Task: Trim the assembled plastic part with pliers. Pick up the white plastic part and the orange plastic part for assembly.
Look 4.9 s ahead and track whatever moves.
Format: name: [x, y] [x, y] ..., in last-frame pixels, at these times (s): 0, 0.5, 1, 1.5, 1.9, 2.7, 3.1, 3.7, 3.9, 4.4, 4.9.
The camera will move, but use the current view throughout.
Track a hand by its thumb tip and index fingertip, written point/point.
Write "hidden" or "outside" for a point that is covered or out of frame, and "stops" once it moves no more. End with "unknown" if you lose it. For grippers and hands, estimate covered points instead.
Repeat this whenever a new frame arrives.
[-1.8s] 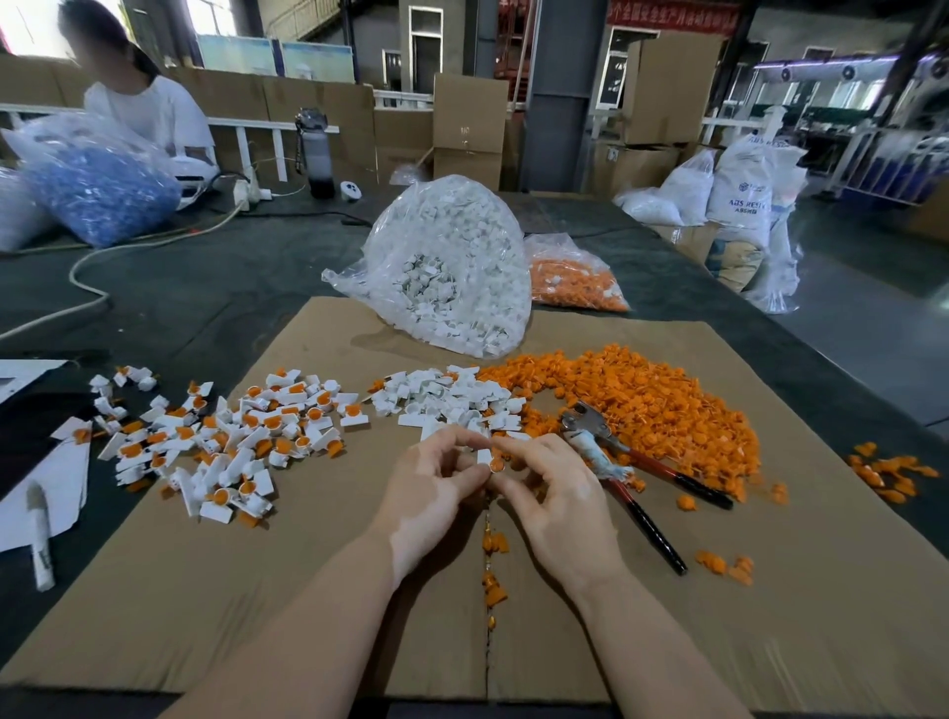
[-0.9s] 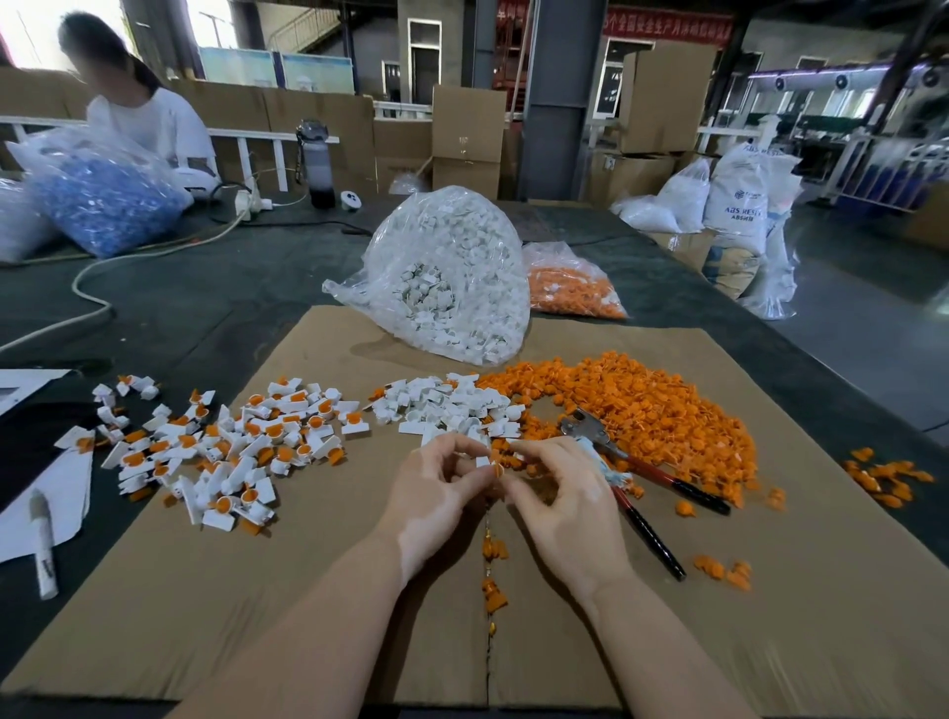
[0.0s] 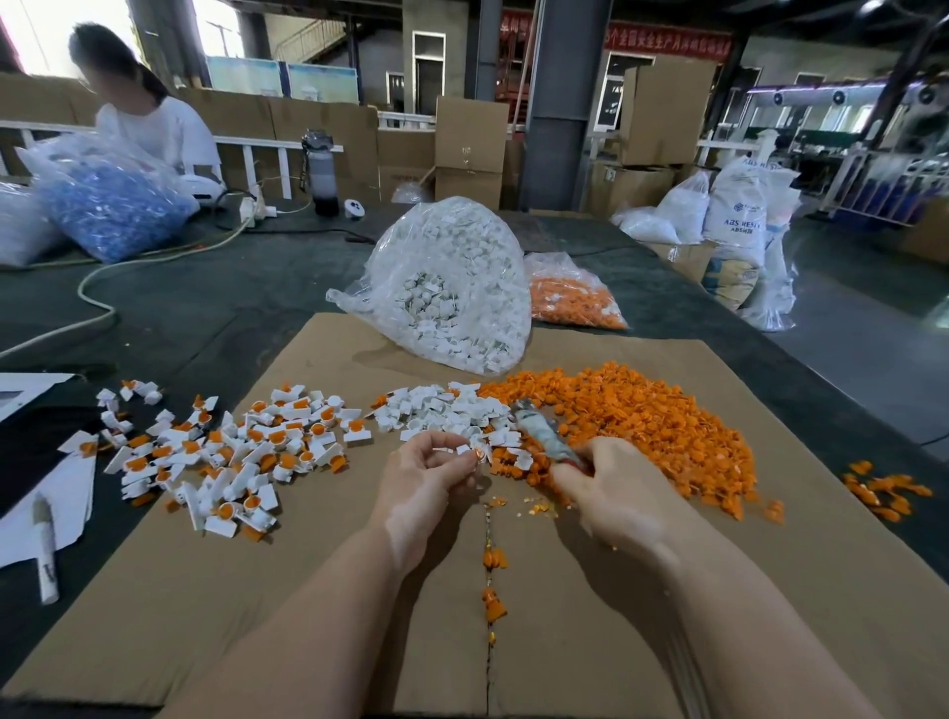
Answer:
pliers with red and black handles: [560, 452] [528, 498] [517, 483] [520, 480] [615, 474] [633, 478] stops
white and orange assembled part: [470, 452] [462, 448] [460, 451] [463, 452] [485, 475] [490, 481] [495, 482] [413, 454] [348, 444] [350, 452] [350, 452]
left hand: [479, 454]/[471, 443] [470, 450]/[465, 441] [467, 453]/[465, 447] [464, 452]/[462, 446] [474, 454]/[493, 441] [479, 466]/[496, 451] [510, 496]/[509, 461] [417, 453]/[419, 432] [382, 456]/[362, 426] [453, 447]/[451, 429] [482, 474]/[484, 454]
right hand: [548, 459]/[567, 481] [506, 486]/[521, 529] [498, 485]/[518, 513] [498, 480]/[530, 501] [589, 483]/[645, 472] [498, 495]/[496, 492] [517, 480]/[506, 469] [569, 470]/[557, 455] [571, 475]/[556, 456] [551, 510]/[538, 500] [521, 490]/[526, 490]

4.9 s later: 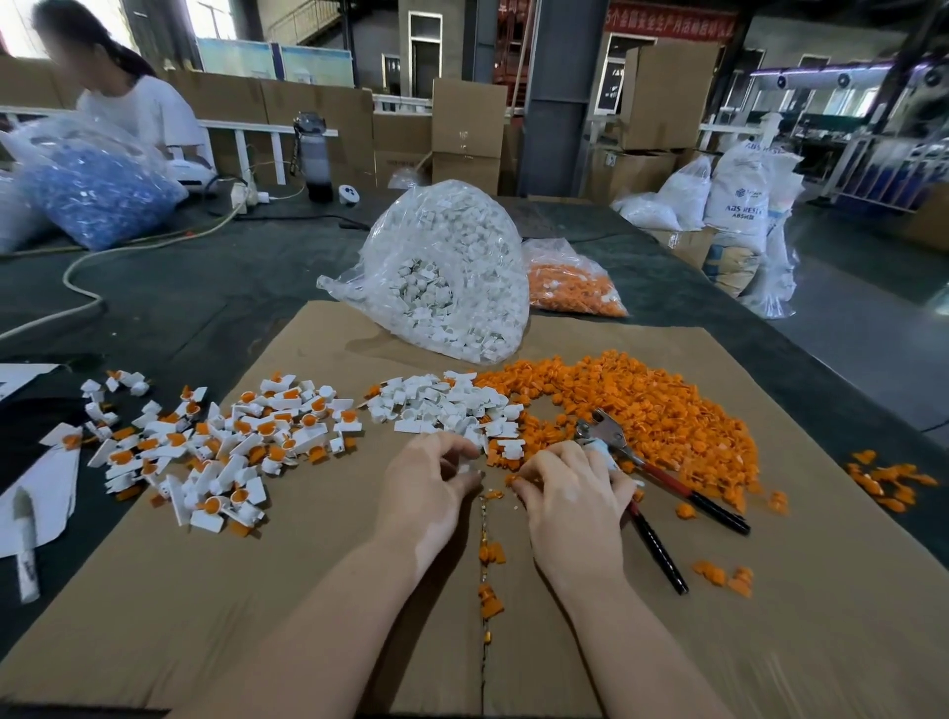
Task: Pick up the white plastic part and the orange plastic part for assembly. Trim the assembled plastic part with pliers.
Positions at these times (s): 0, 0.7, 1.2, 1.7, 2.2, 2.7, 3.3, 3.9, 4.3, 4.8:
pliers with red and black handles: [635, 470] [635, 470] [635, 470] [635, 470] [635, 470] [616, 457] [518, 477] [514, 484] [534, 471] [590, 457]
small white plastic part: [466, 461] [492, 470] [487, 467] [485, 470] [480, 462] [472, 450] [464, 437] [460, 444] [462, 444] [481, 465]
small orange plastic part: [513, 479] [501, 479] [494, 475] [496, 476] [491, 468] [485, 458] hidden hidden hidden [482, 471]
left hand: [478, 466]/[480, 446] [487, 466]/[491, 468] [481, 466]/[489, 467] [480, 467]/[496, 451] [492, 466]/[493, 454] [483, 455]/[485, 443] [469, 445]/[467, 432] [463, 448]/[462, 437] [463, 447]/[465, 434] [474, 448]/[486, 419]
right hand: [518, 482]/[523, 482] [508, 480]/[522, 501] [497, 475]/[504, 489] [496, 479]/[491, 457] [531, 460]/[541, 429] [618, 468]/[651, 462] [511, 479]/[541, 518] [504, 499]/[521, 507] [520, 490]/[548, 482] [558, 470]/[590, 428]

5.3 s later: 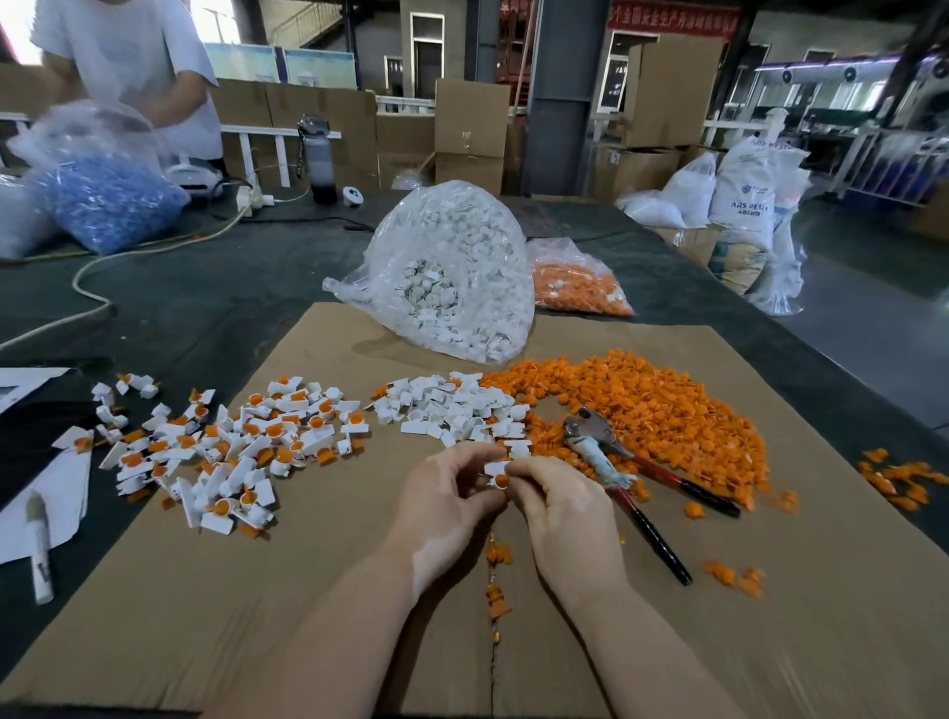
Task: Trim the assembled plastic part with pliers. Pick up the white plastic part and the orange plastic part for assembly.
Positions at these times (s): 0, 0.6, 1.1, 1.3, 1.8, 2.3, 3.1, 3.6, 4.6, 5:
small white plastic part: [495, 470] [498, 473] [383, 444] [352, 438] hidden hidden hidden hidden hidden hidden
small orange plastic part: [501, 480] [497, 482] [390, 443] [358, 438] hidden hidden hidden hidden hidden hidden
left hand: [508, 489]/[510, 447] [510, 482]/[515, 447] [383, 444]/[389, 419] [348, 442]/[345, 414] [402, 444]/[421, 380] [479, 455]/[488, 417] [477, 447]/[484, 432] [492, 461]/[497, 452] [485, 466]/[483, 468] [494, 474]/[494, 476]
right hand: [513, 478]/[504, 468] [510, 473]/[507, 471] [534, 467]/[523, 460] [535, 470]/[525, 463] [556, 466]/[536, 452] [545, 464]/[534, 437] [522, 476]/[514, 468] [517, 473]/[514, 450] [507, 477]/[520, 496] [509, 488]/[524, 508]

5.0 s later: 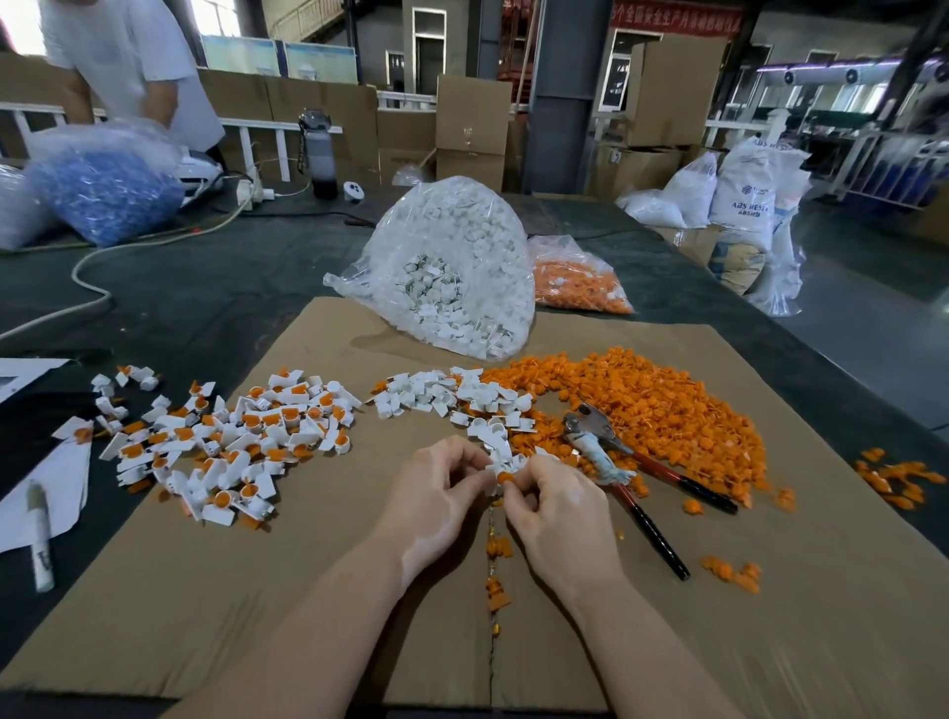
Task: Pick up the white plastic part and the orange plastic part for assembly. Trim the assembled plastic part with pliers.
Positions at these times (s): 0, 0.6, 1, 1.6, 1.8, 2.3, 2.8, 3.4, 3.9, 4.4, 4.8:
pliers with red and black handles: [626, 465] [626, 465] [626, 465] [606, 450] [592, 438] [519, 466] [514, 464] [596, 446] [606, 461] [630, 460] [630, 460]
small white plastic part: [491, 471] [489, 467] [489, 461] [475, 442] [472, 437] [459, 423] [457, 427] [476, 442] [483, 459] stops
small orange plastic part: [504, 477] [495, 471] [498, 468] [486, 450] [483, 444] hidden hidden [481, 454] [485, 468] stops
left hand: [495, 469]/[495, 470] [484, 454]/[488, 456] [496, 462]/[490, 458] [487, 444]/[477, 440] [484, 440]/[476, 438] [468, 433]/[467, 433] [464, 436]/[464, 435] [470, 436]/[481, 425] [474, 436]/[492, 435] [481, 445]/[497, 443] [475, 443]/[488, 440]
right hand: [509, 482]/[524, 502] [494, 475]/[490, 443] [495, 475]/[493, 449] [605, 464]/[644, 454] [586, 443]/[615, 452] [515, 472]/[552, 500] [498, 472]/[528, 496] [578, 451]/[623, 444] [582, 460]/[630, 441] [490, 480]/[494, 477] [517, 465]/[517, 457]

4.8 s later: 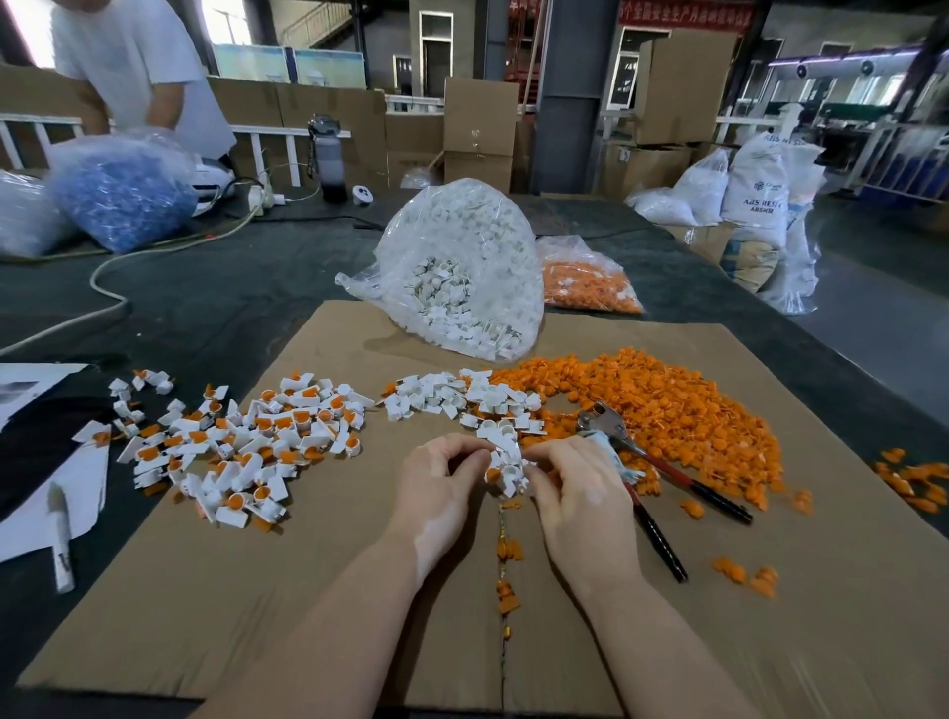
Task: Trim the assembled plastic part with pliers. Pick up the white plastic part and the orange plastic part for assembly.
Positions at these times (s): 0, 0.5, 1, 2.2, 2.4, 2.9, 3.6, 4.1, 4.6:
small white plastic part: [494, 467] [506, 463] [475, 451] [369, 438] stops
small orange plastic part: [492, 476] [487, 463] [482, 450] hidden hidden hidden hidden hidden hidden
small white plastic part: hidden hidden hidden [501, 470] [502, 471] [502, 466] [505, 465] [510, 464] [494, 449]
small orange plastic part: hidden hidden hidden [554, 458] [551, 460] [540, 456] [525, 465] [538, 457] [535, 456]
left hand: [485, 445]/[498, 442] [524, 483]/[523, 443] [489, 452]/[497, 439] [516, 457]/[508, 444] [518, 467]/[508, 453] [511, 465]/[514, 448] [514, 464]/[511, 468] [516, 463]/[528, 446] [497, 451]/[509, 427]
right hand: [527, 468]/[527, 460] [519, 474]/[518, 475] [576, 453]/[570, 450] [561, 467]/[554, 434] [561, 468]/[548, 433] [541, 459]/[534, 447] [532, 464]/[529, 451] [541, 451]/[530, 456] [534, 455]/[528, 464]

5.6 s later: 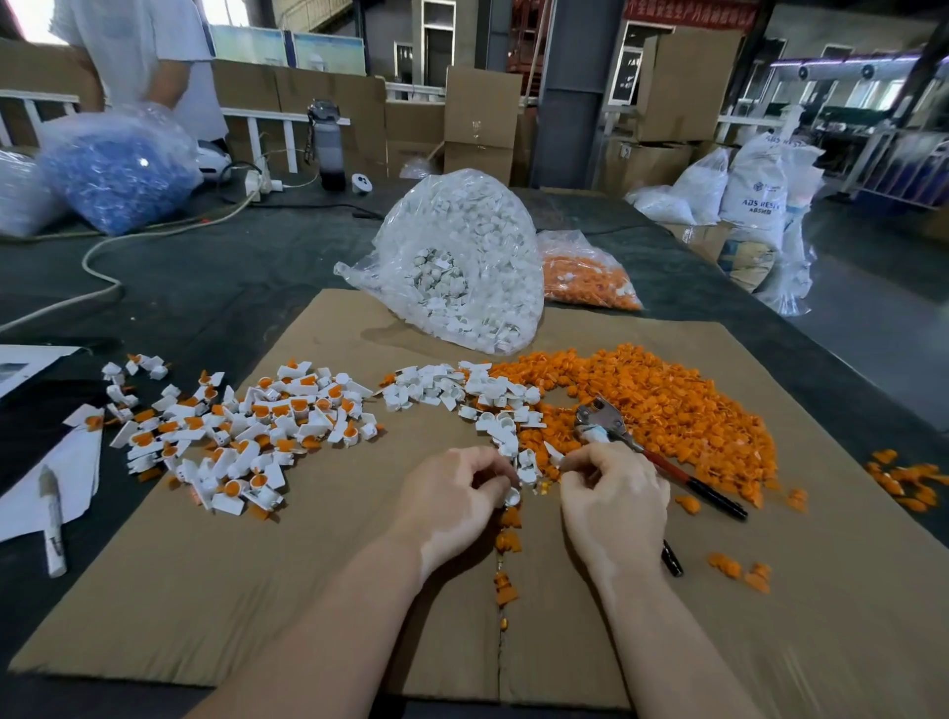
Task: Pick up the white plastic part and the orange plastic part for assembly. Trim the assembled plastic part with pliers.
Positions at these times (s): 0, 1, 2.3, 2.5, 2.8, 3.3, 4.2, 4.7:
pliers with red and black handles: [641, 454] [641, 454] [641, 454] [641, 454] [641, 454] [641, 454] [618, 448] [542, 460]
small white plastic part: [510, 495] [516, 462] [522, 461] [500, 456] [501, 460] [501, 457] [485, 434] [477, 425]
small orange plastic part: hidden [542, 447] [529, 468] [510, 461] [512, 461] [514, 462] [497, 440] [486, 421]
left hand: [511, 471]/[523, 481] [517, 460]/[534, 439] [512, 462]/[523, 457] [497, 446]/[505, 436] [499, 447]/[508, 438] [509, 454]/[508, 443] [500, 433]/[496, 430] [489, 432]/[487, 426]
right hand: [576, 472]/[558, 468] [544, 451]/[537, 444] [519, 473]/[529, 493] [517, 460]/[521, 459] [511, 466]/[503, 438] [509, 467]/[508, 443] [615, 456]/[651, 450] [535, 471]/[552, 510]

